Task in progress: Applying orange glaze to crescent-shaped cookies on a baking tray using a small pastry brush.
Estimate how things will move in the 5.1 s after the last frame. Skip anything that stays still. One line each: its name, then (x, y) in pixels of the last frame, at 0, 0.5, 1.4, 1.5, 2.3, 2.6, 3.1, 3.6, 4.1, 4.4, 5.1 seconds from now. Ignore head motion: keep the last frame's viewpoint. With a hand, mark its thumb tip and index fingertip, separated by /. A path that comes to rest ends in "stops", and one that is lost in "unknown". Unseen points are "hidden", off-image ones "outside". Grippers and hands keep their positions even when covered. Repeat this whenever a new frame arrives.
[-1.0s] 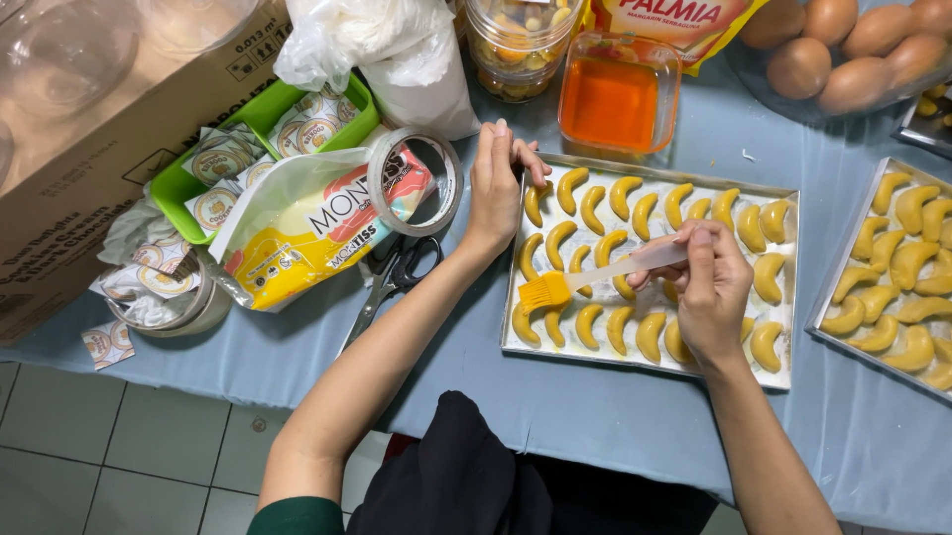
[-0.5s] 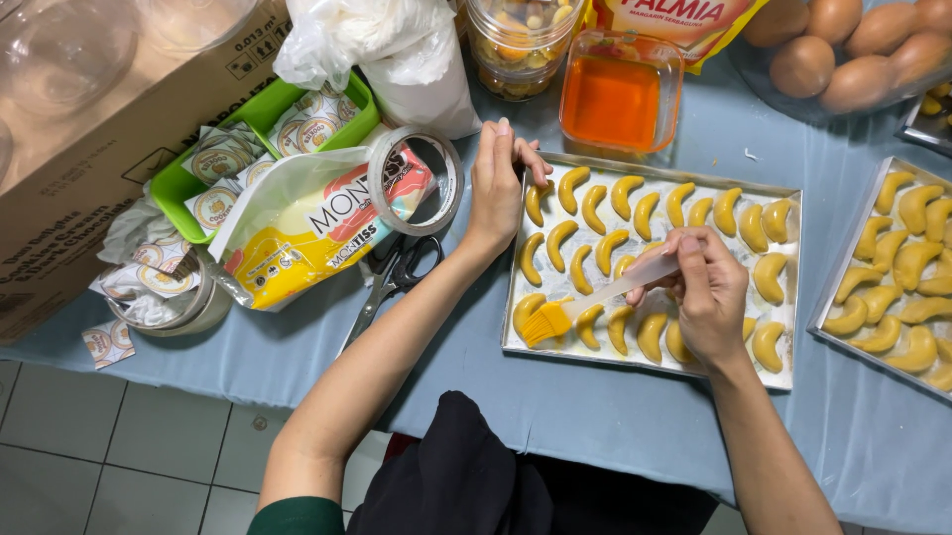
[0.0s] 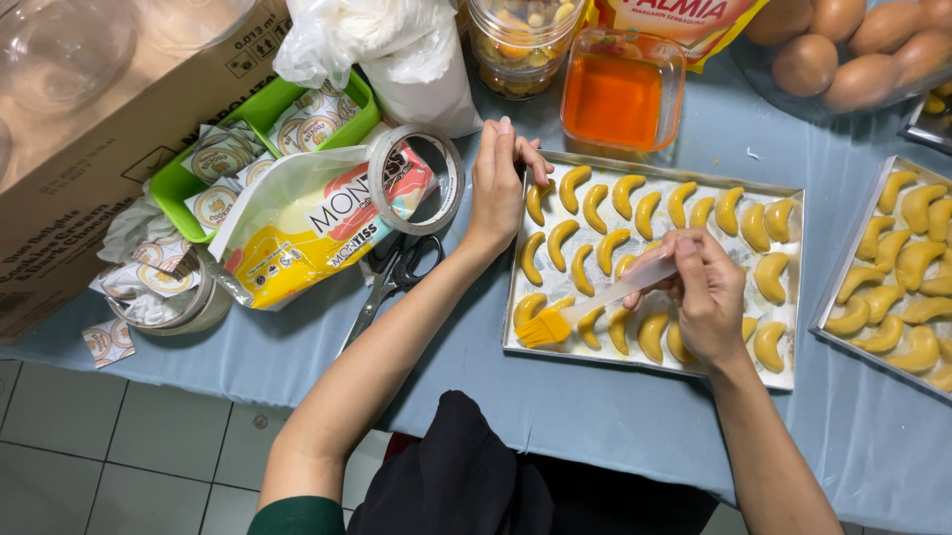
pastry brush with yellow head and translucent handle: (601, 299) (615, 271) (608, 275) (626, 265) (697, 177) (712, 170) (705, 165) (722, 162) (756, 163) (791, 227) (732, 312)
right hand: (690, 244)/(665, 260) (730, 229)/(704, 240) (709, 231)/(686, 243) (734, 227)/(711, 238) (795, 218)/(765, 202) (802, 224)/(777, 196) (775, 216)/(750, 188) (801, 225)/(772, 196) (866, 214)/(830, 193) outside/(895, 218) (859, 264)/(816, 284)

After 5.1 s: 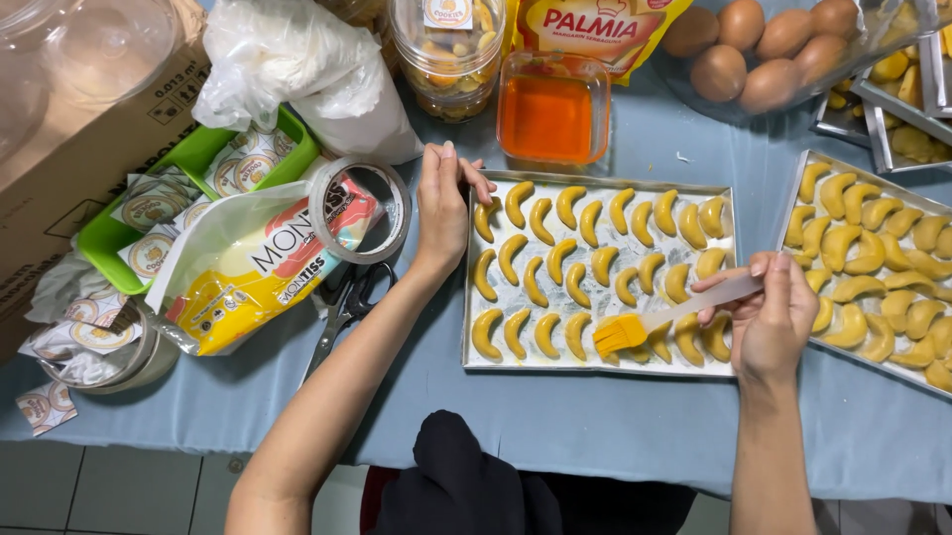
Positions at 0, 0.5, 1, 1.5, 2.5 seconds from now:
pastry brush with yellow head and translucent handle: (678, 311) (684, 324) (704, 299) (716, 273) (638, 170)
right hand: (783, 256)/(749, 277) (782, 260)/(753, 283) (828, 262)/(786, 277) (847, 253)/(805, 249) (713, 210)/(683, 186)

